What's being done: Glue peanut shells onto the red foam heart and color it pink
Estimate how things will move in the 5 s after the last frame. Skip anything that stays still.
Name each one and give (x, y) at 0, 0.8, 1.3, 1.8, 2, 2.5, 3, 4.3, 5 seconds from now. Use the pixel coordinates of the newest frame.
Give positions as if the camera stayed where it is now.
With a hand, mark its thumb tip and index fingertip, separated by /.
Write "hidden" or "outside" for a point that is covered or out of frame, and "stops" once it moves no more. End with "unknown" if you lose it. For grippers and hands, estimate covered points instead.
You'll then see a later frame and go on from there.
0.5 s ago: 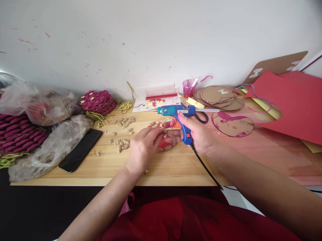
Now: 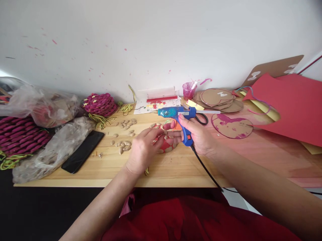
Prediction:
blue hot glue gun: (178, 112) (175, 121) stops
peanut shell: (165, 133) (147, 122) (148, 124) (148, 124) (149, 124) (149, 124) (149, 125) (148, 124) (145, 122)
left hand: (164, 136)/(165, 134) (146, 123)/(144, 127) (148, 124)/(145, 129) (149, 124)/(146, 130) (149, 125)/(147, 128) (148, 125)/(146, 130) (148, 125)/(147, 128) (148, 125)/(145, 131) (144, 122)/(142, 129)
right hand: (176, 113)/(171, 119) (171, 128)/(171, 137) (172, 128)/(173, 138) (170, 128)/(172, 138) (170, 129)/(172, 138) (170, 127)/(173, 137) (170, 128)/(172, 136) (170, 126)/(173, 135) (170, 129)/(174, 138)

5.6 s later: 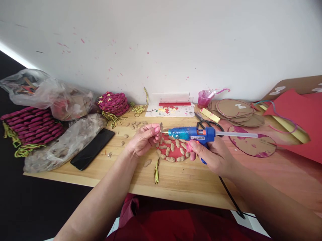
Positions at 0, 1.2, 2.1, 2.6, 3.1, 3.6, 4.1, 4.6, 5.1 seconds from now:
blue hot glue gun: (192, 134) (192, 134) (193, 133) (191, 133) (194, 126) stops
left hand: (161, 128)/(156, 133) (160, 128)/(156, 133) (161, 129)/(156, 135) (160, 128)/(155, 134) (173, 154)/(176, 151) (175, 154)/(176, 158) (175, 154)/(175, 158) (169, 147)/(175, 149) (172, 150)/(173, 152)
right hand: (189, 141)/(190, 151) (189, 141)/(191, 151) (190, 141)/(193, 151) (189, 142)/(191, 151) (189, 130)/(190, 138) (188, 131)/(187, 140) stops

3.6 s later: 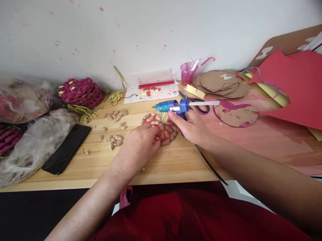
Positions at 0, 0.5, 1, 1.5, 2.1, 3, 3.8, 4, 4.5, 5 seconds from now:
left hand: (158, 139)/(160, 143) (159, 139)/(158, 144) (151, 133)/(158, 134) (156, 135)/(158, 137) (156, 134)/(158, 139) (153, 147)/(164, 138) (154, 146)/(163, 140) (155, 146)/(163, 140) (156, 145)/(164, 141) (157, 144)/(162, 143)

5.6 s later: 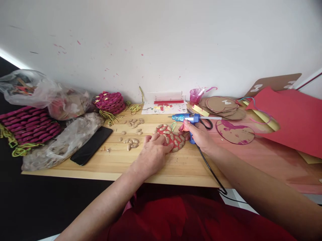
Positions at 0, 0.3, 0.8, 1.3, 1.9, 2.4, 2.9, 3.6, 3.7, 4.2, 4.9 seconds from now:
blue hot glue gun: (187, 118) (189, 117) (190, 117) (194, 114) (192, 115) (190, 116) (189, 117) (190, 117) (190, 116) (192, 114) (191, 119)
peanut shell: hidden hidden hidden hidden hidden hidden hidden hidden hidden (164, 130) (163, 116)
left hand: (166, 150)/(173, 149) (161, 150)/(168, 142) (165, 152)/(166, 152) (178, 149)/(177, 151) (159, 146)/(157, 132) (160, 147)/(158, 128) (159, 129)/(160, 131) (161, 131)/(160, 132) (161, 130)/(160, 133) (163, 131)/(163, 130) (162, 116)/(160, 121)
right hand: (183, 119)/(181, 128) (185, 117)/(183, 122) (186, 116)/(184, 124) (192, 112)/(188, 122) (188, 114)/(185, 122) (185, 117)/(183, 122) (187, 117)/(183, 123) (186, 117)/(182, 127) (187, 117)/(183, 125) (190, 115)/(186, 123) (187, 124)/(184, 132)

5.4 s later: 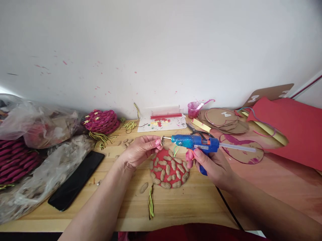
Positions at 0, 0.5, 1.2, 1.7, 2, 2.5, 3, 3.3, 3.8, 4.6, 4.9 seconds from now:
right hand: (193, 149)/(190, 159) (193, 149)/(190, 159) (193, 148)/(191, 158) (194, 147)/(192, 159) (193, 149)/(191, 160) (191, 148)/(190, 161) (191, 154)/(189, 164) stops

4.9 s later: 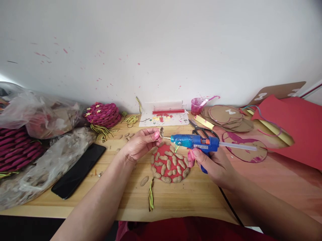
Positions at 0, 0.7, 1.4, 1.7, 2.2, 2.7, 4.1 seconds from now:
peanut shell: (162, 132) (161, 132) (161, 146) hidden hidden hidden hidden
left hand: (160, 134)/(159, 136) (161, 135)/(159, 137) (162, 144)/(161, 146) (160, 147)/(162, 150) stops
right hand: (192, 149)/(192, 160) (192, 149)/(192, 160) (187, 138)/(185, 149) (187, 138)/(186, 147) (187, 138)/(184, 148) (186, 138)/(185, 149) (187, 138)/(186, 150)

